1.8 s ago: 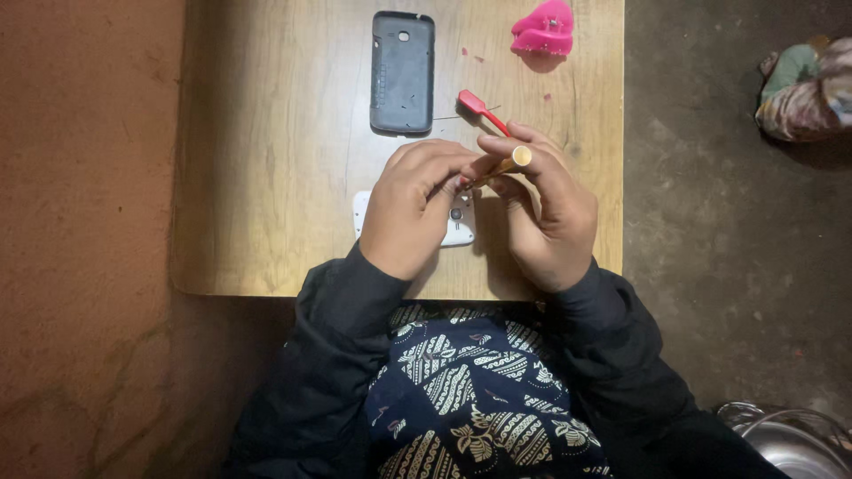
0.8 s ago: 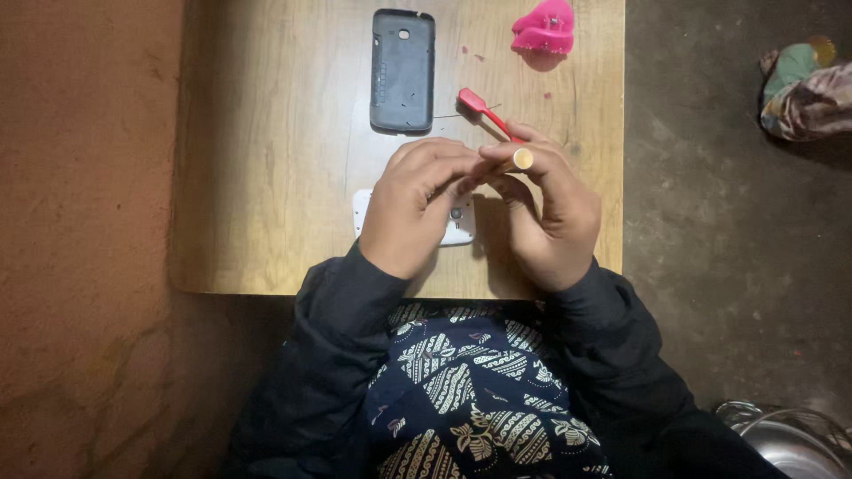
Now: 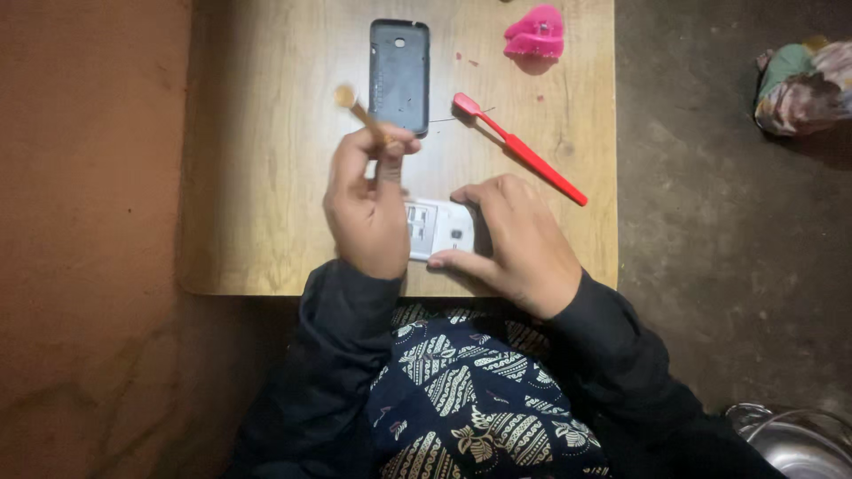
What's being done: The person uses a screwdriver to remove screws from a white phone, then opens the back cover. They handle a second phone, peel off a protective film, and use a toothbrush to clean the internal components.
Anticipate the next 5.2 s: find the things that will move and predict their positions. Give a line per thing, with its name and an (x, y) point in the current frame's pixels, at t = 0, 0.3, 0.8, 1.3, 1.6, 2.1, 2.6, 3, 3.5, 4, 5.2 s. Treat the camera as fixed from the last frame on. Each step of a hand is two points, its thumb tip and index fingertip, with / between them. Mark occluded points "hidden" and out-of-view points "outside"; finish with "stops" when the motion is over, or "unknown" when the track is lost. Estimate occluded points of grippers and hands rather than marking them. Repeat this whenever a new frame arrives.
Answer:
white smartphone: (418, 229) (429, 219) (424, 227) (419, 222) (418, 228) (417, 228) (417, 232) (411, 228) (415, 230) (399, 218) (401, 217)
gold screwdriver: (374, 129) (345, 122) (349, 116) (357, 121) (358, 130) (358, 141) (350, 161) (334, 153) (355, 212) (308, 162) (320, 171)
small white plastic cover piece: hidden hidden hidden hidden (468, 223) (467, 221) (466, 220) (460, 214) (456, 207) (451, 200) (452, 197)
left hand: (395, 149)/(401, 144) (367, 138)/(378, 135) (362, 139)/(361, 128) (366, 142)/(368, 129) (367, 155)/(364, 129) (372, 167)/(364, 134) (364, 187)/(357, 154) (353, 183)/(341, 148) (375, 225)/(374, 196) (331, 183)/(317, 154) (339, 187)/(327, 168)
right hand: (437, 266)/(459, 197) (444, 242)/(465, 203) (470, 221)/(448, 212) (468, 226)/(443, 211) (466, 229)/(444, 217) (466, 227)/(444, 212) (465, 229)/(445, 219) (460, 230)/(442, 206) (461, 227)/(453, 203) (455, 213)/(467, 196) (457, 213)/(471, 198)

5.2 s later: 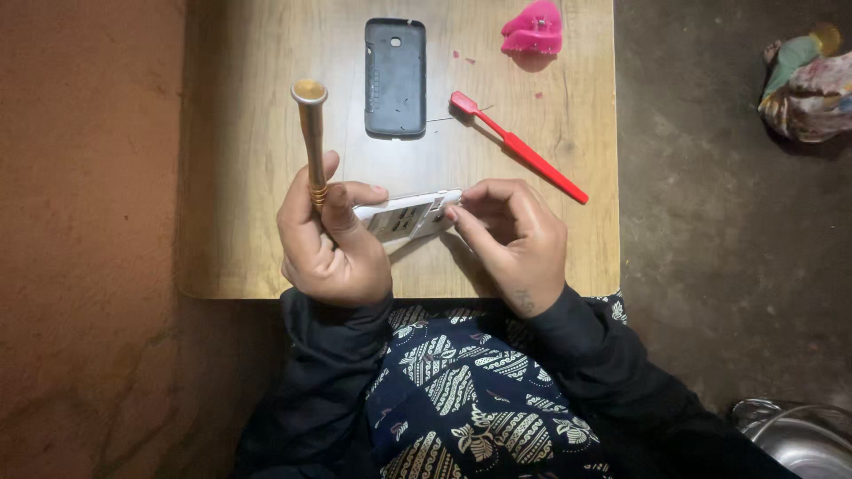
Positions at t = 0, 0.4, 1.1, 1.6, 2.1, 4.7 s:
gold screwdriver: (317, 173) (318, 175) (316, 172) (306, 151) (340, 119) (423, 150)
small white plastic cover piece: (451, 197) (451, 197) (456, 204) (469, 199) (452, 115) (396, 63)
left hand: (336, 189)/(324, 170) (340, 190)/(324, 166) (334, 187)/(315, 159) (326, 172)/(310, 140) (337, 140)/(335, 114) (404, 175)/(406, 154)
right hand: (457, 213)/(471, 197) (457, 212)/(470, 197) (455, 225)/(464, 218) (476, 211)/(480, 190) (465, 118)/(461, 106) unknown

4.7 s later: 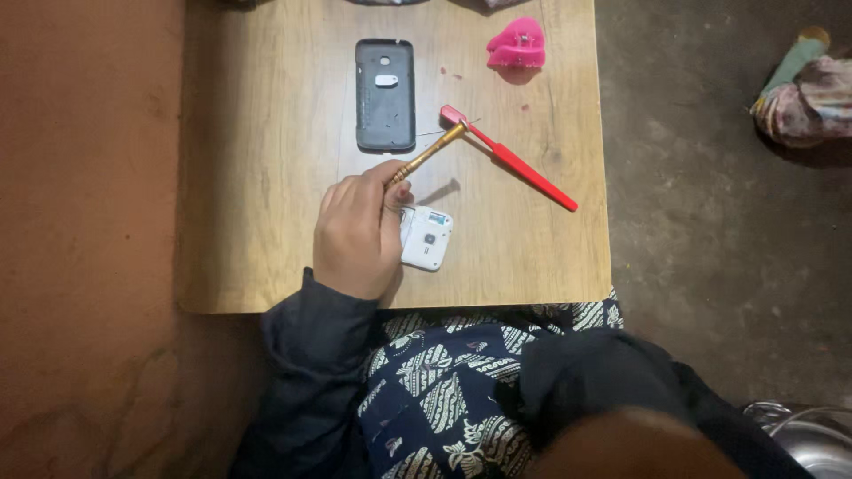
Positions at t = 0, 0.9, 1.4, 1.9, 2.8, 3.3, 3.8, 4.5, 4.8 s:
gold screwdriver: (415, 162) (545, 192) (526, 221) (521, 216) (526, 220) (543, 224) (523, 240) (518, 241) (515, 230)
left hand: (398, 187)/(399, 167) (437, 272)/(409, 191) (455, 260)/(422, 190) (471, 244)/(449, 188) (476, 277)/(439, 195) (465, 276)/(435, 203) (464, 271)/(433, 200) (463, 271)/(435, 203) (461, 273)/(438, 206)

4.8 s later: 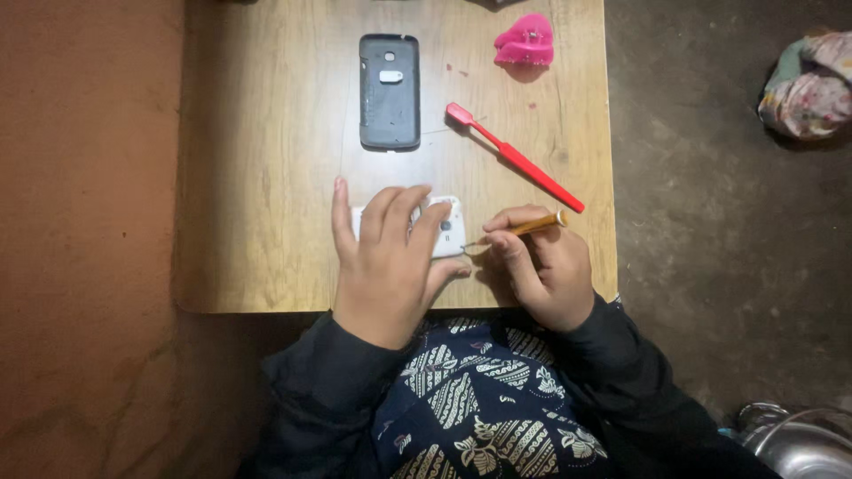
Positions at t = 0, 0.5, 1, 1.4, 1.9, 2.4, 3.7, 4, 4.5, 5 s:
gold screwdriver: (519, 230) (524, 234) (520, 238) (520, 237) (505, 232) (489, 222) (493, 223) (484, 218) (487, 220) (494, 227)
left hand: (464, 273)/(441, 206) (470, 263)/(455, 205) (469, 260)/(457, 207) (468, 259)/(457, 205) (465, 257)/(473, 203) (450, 239)/(469, 218) (462, 241)/(469, 218) stops
right hand: (501, 236)/(499, 228) (509, 235)/(505, 231) (501, 240)/(500, 235) (499, 240)/(497, 235) (491, 236)/(484, 233) (508, 238)/(474, 202) (491, 225)/(479, 211) (492, 230)/(478, 197) (496, 232)/(474, 203) (489, 231)/(484, 218)

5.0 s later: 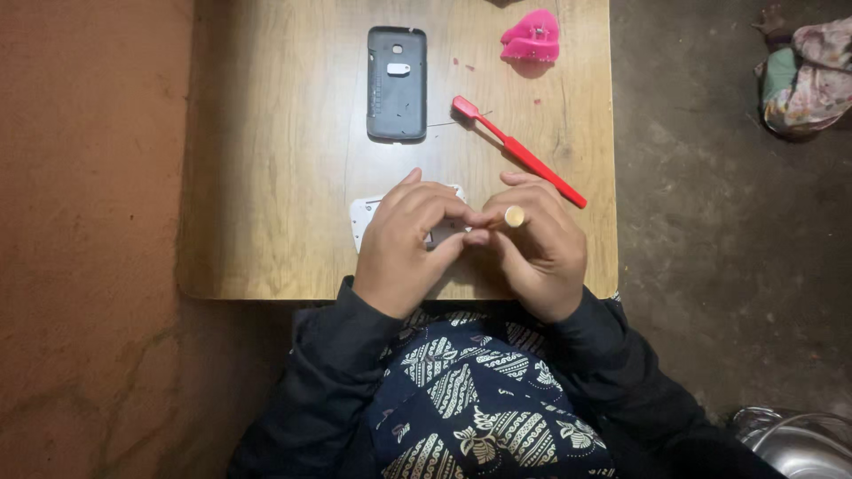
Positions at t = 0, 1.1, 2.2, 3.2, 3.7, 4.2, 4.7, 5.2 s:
gold screwdriver: (497, 222) (502, 217) (501, 214) (536, 208) (535, 210) (529, 179) (491, 192) (510, 200)
left hand: (463, 234)/(466, 215) (468, 233)/(468, 216) (471, 229)/(478, 215) (473, 234)/(468, 221) (480, 233)/(471, 220) (401, 147)/(400, 142) (402, 117)/(400, 104) (394, 194)/(389, 165)
right hand: (492, 226)/(487, 213) (481, 231)/(484, 201) (499, 222)/(498, 195) (535, 215)/(547, 183) (536, 214)/(548, 185) (520, 197)/(526, 178) (483, 198)/(492, 165) (498, 213)/(509, 179)

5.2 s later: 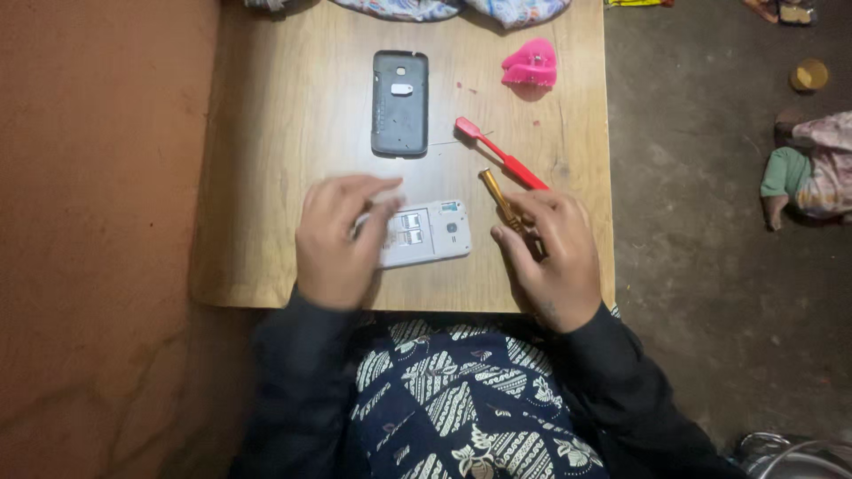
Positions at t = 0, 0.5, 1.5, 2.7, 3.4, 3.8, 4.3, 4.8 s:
white smartphone: (414, 234) (417, 246) (430, 203) (454, 219) (485, 231) (487, 226) (503, 239) (528, 224)
gold screwdriver: (510, 216) (516, 213) (502, 177) stops
left hand: (398, 208)/(394, 181) (437, 261)/(400, 203) (421, 198)/(436, 171) (475, 269)/(437, 174) (476, 250)/(457, 194) (472, 251)/(462, 204) (490, 277)/(497, 217) (489, 274)/(473, 205)
right hand: (499, 228)/(509, 196) (502, 225)/(513, 194) (451, 284)/(460, 236) (494, 248)/(486, 232) (518, 232)/(505, 218) (505, 239)/(505, 203) (488, 261)/(539, 167) (563, 243)/(573, 170)

